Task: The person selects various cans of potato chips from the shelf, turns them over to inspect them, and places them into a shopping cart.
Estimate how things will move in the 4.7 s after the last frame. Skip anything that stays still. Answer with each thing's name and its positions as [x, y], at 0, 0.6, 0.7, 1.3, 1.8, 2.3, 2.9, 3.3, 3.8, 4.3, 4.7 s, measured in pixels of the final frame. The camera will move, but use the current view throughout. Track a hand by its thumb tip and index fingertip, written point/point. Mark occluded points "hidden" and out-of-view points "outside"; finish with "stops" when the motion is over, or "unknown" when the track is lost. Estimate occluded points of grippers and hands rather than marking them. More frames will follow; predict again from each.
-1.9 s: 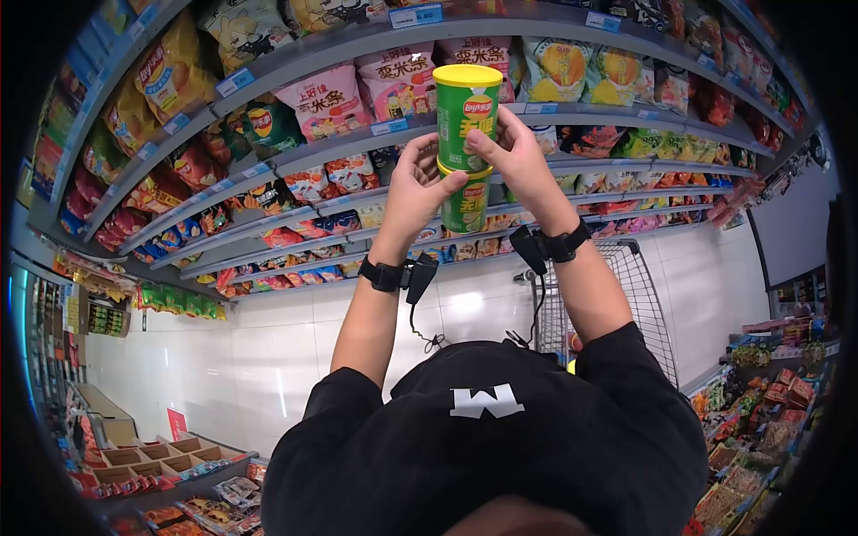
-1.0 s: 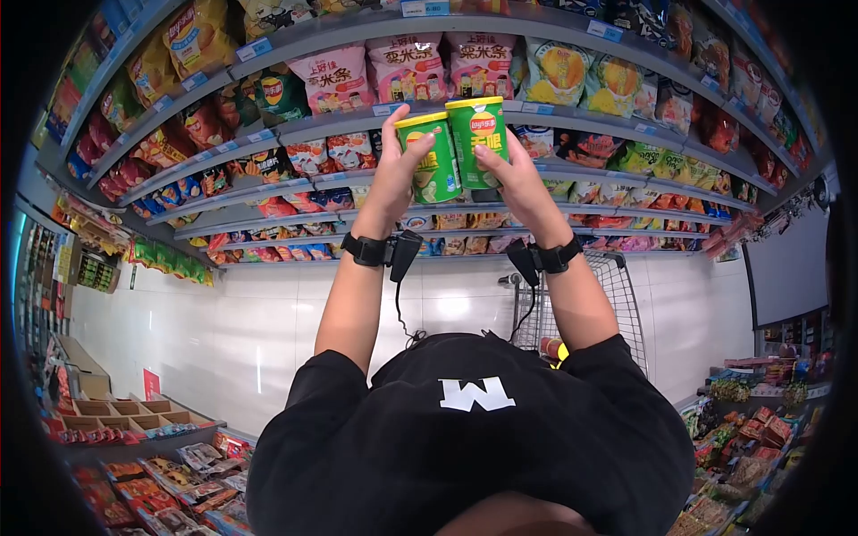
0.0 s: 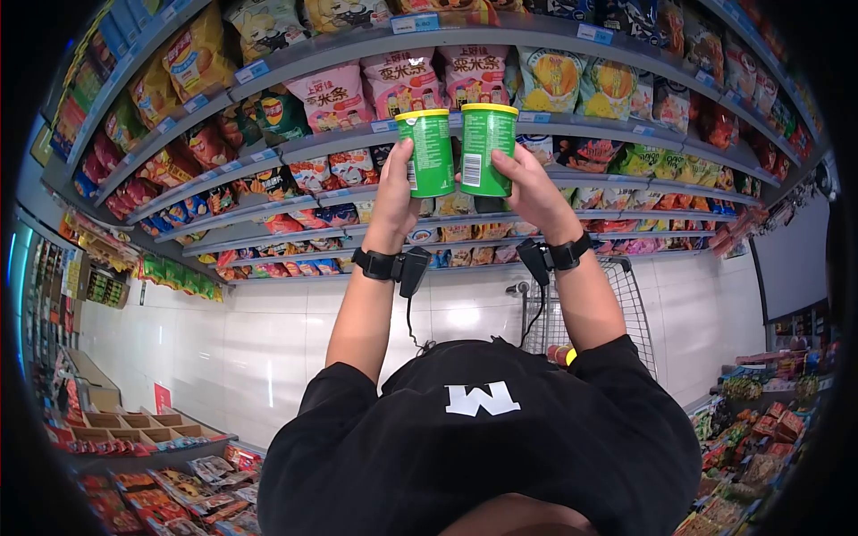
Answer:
short green chip can with yellow lid: [428, 153] [437, 152] [440, 153] [466, 156] [506, 158] [549, 172] [612, 302] [571, 342] [543, 345] stops
short green chip can with yellow lid: [488, 150] [491, 149] [493, 154] [518, 161] [563, 168] [584, 194] [657, 335] [603, 355] [572, 351] [563, 355] [565, 353]
left hand: [404, 141]/[427, 138] [424, 143]/[426, 130] [424, 145]/[435, 133] [466, 145]/[464, 134] [495, 142]/[512, 142] [553, 162]/[560, 157] [601, 309]/[627, 295] [567, 337]/[586, 348] [542, 333]/[550, 350] [537, 343]/[545, 356] [542, 345]/[554, 353]
right hand: [492, 154]/[477, 138] [521, 136]/[489, 126] [504, 152]/[485, 134] [541, 158]/[516, 139] [576, 161]/[562, 148] [598, 193]/[596, 178] [650, 331]/[681, 346] [594, 359]/[618, 359] [566, 363]/[582, 349] [562, 361]/[569, 352] [563, 359]/[569, 349]

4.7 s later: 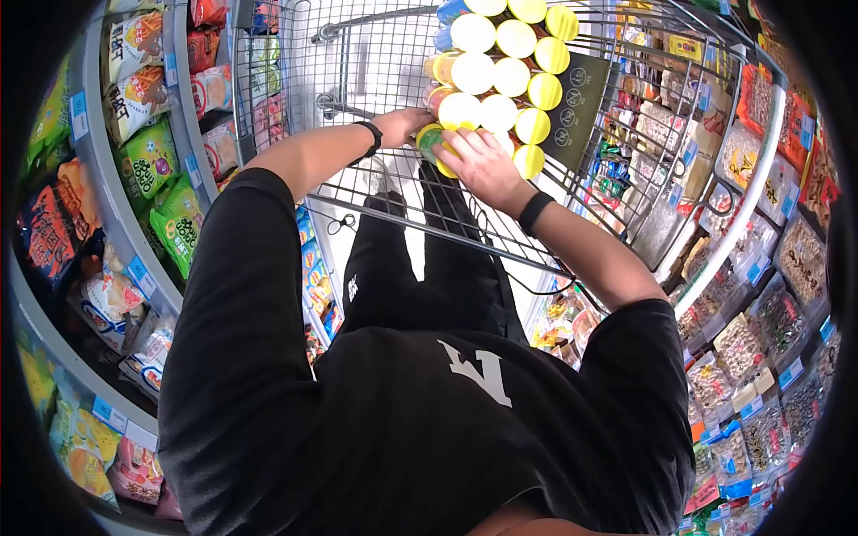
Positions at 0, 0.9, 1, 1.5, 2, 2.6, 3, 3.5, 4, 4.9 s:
left hand: [418, 146]/[438, 122] [394, 125]/[384, 115] [378, 99]/[364, 99] [299, 260]/[300, 259] [344, 325]/[349, 325] [393, 317]/[402, 311] [438, 334]/[445, 322] [295, 480]/[291, 474] unknown
right hand: [458, 164]/[439, 147] [454, 183]/[437, 154] [446, 202]/[441, 166] [431, 228]/[439, 211] [433, 185]/[450, 172] [399, 55]/[402, 36] [368, 58]/[356, 15] unknown

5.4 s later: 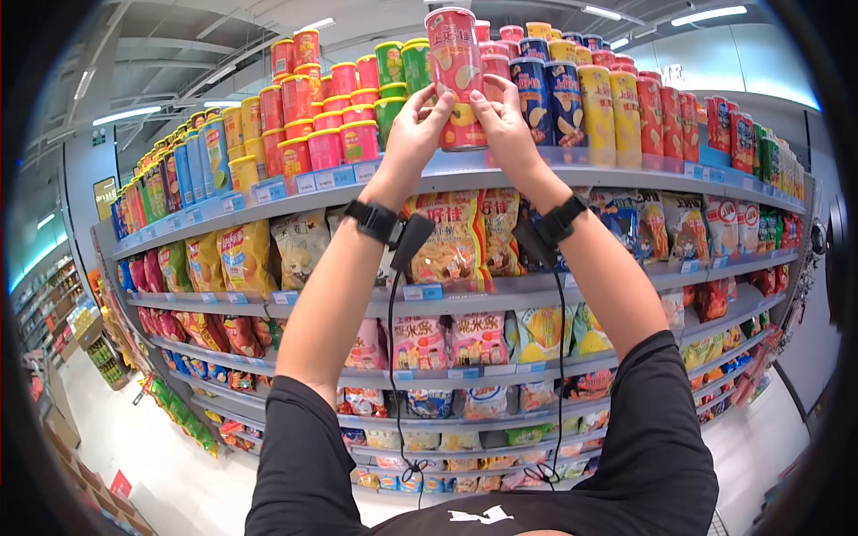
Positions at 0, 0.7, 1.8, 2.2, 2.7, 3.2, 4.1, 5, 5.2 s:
tall pink chip can: [457, 80] [482, 342] [563, 421] [570, 423] [578, 425] [592, 428] [652, 440] [684, 423] [703, 450]
left hand: [450, 96]/[440, 90] [472, 371]/[460, 345] [554, 453]/[540, 422] [546, 451]/[543, 426] [571, 451]/[555, 426] [574, 449]/[557, 421] [635, 453]/[624, 431] [677, 450]/[681, 415] [674, 477]/[689, 448]
right hand: [474, 95]/[484, 81] [493, 370]/[502, 339] [578, 440]/[568, 407] [582, 444]/[575, 404] [586, 444]/[590, 400] [598, 450]/[604, 403] [656, 448]/[664, 406] [689, 430]/[705, 412] [698, 458]/[726, 436]

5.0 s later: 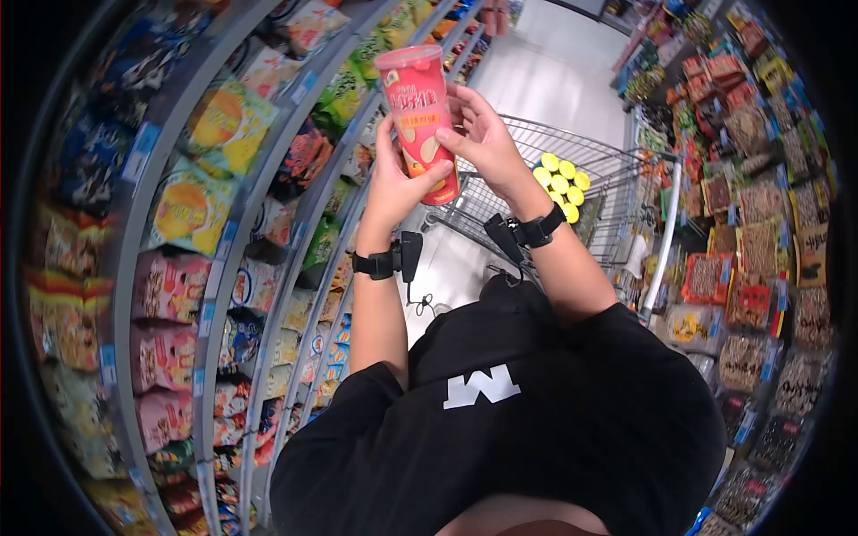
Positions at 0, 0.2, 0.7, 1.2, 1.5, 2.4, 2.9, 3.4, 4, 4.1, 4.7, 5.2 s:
tall pink chip can: [421, 127] [498, 120] [546, 128] [532, 143] [532, 143] [538, 133] stops
left hand: [449, 162]/[413, 115] [488, 171]/[473, 125] [525, 155]/[530, 134] [518, 168]/[515, 152] [520, 170]/[516, 155] [448, 192]/[448, 194] [419, 371]/[423, 377] [443, 363]/[451, 366] [423, 364]/[431, 364] [387, 380]/[391, 378] [107, 454]/[100, 441] unknown
right hand: [439, 131]/[445, 87] [497, 138]/[515, 87] [540, 142]/[550, 124] [529, 156]/[535, 138] [531, 155]/[537, 138] [500, 205]/[506, 196] [504, 228]/[506, 228] [504, 209]/[513, 207] [500, 192]/[500, 178] [459, 157]/[458, 143] unknown

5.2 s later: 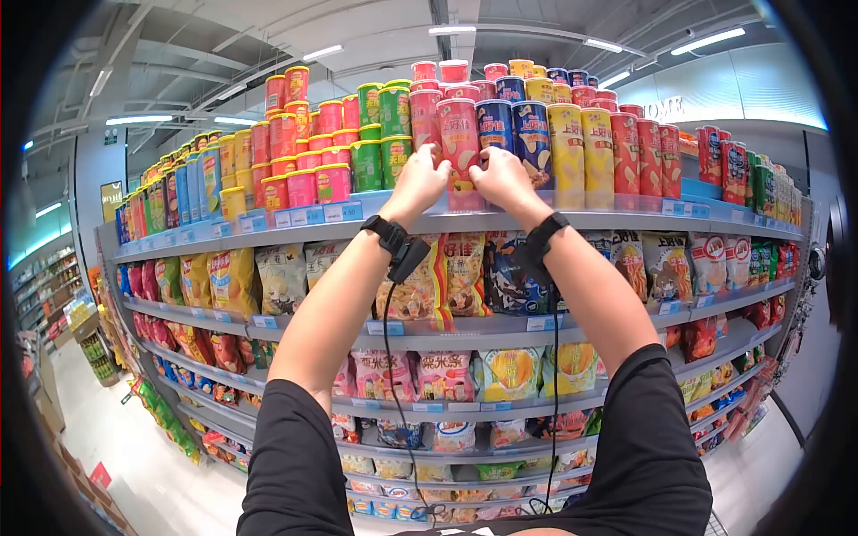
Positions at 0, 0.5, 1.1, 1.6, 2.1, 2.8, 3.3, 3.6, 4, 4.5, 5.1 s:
tall pink chip can: [460, 145] [455, 138] [448, 105] [464, 261] [494, 366] [576, 390] [573, 396] [583, 404] [587, 409] [616, 413] [638, 402]
left hand: [449, 161]/[434, 148] [454, 165]/[439, 155] [441, 118]/[430, 110] [454, 283]/[441, 254] [499, 410]/[473, 377] [578, 433]/[556, 407] [582, 435]/[563, 413] [577, 438]/[564, 412] [581, 435]/[569, 415] [613, 432]/[601, 413] [635, 417]/[631, 403]
right hand: [473, 167]/[484, 160] [464, 168]/[479, 161] [454, 123]/[472, 105] [473, 282]/[481, 249] [502, 396]/[512, 356] [595, 416]/[580, 382] [606, 414]/[586, 387] [604, 426]/[590, 390] [616, 426]/[603, 390] [636, 430]/[636, 390] [644, 415]/[659, 387]

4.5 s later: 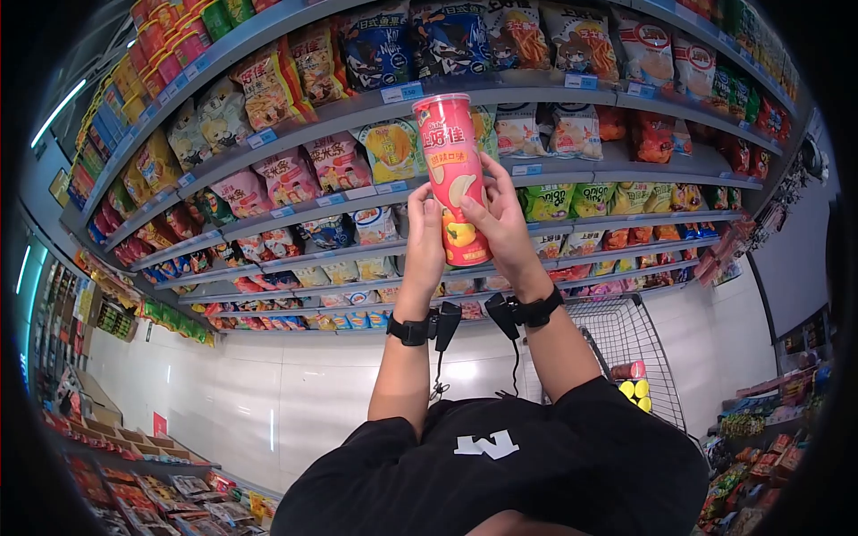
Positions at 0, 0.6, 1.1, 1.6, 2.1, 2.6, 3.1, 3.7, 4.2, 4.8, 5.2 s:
tall pink chip can: [454, 180] [497, 170] [603, 252] [664, 345] [627, 369] [622, 371] [623, 372] [642, 362] [632, 362] stops
left hand: [433, 199]/[437, 179] [494, 190]/[502, 176] [589, 287]/[603, 245] [633, 350]/[656, 339] [607, 377]/[618, 367] [601, 381]/[611, 370] [602, 378]/[611, 370] [598, 317]/[595, 315] [471, 332]/[468, 332] [420, 356]/[417, 359] [416, 373]/[413, 379]
right hand: [463, 200]/[480, 154] [497, 186]/[530, 158] [601, 268]/[634, 258] [656, 352]/[680, 344] [628, 370]/[643, 366] [625, 373]/[639, 368] [621, 373]/[635, 369] [629, 361]/[639, 362] [550, 400]/[562, 398] [570, 396]/[578, 392] [587, 375]/[599, 372]

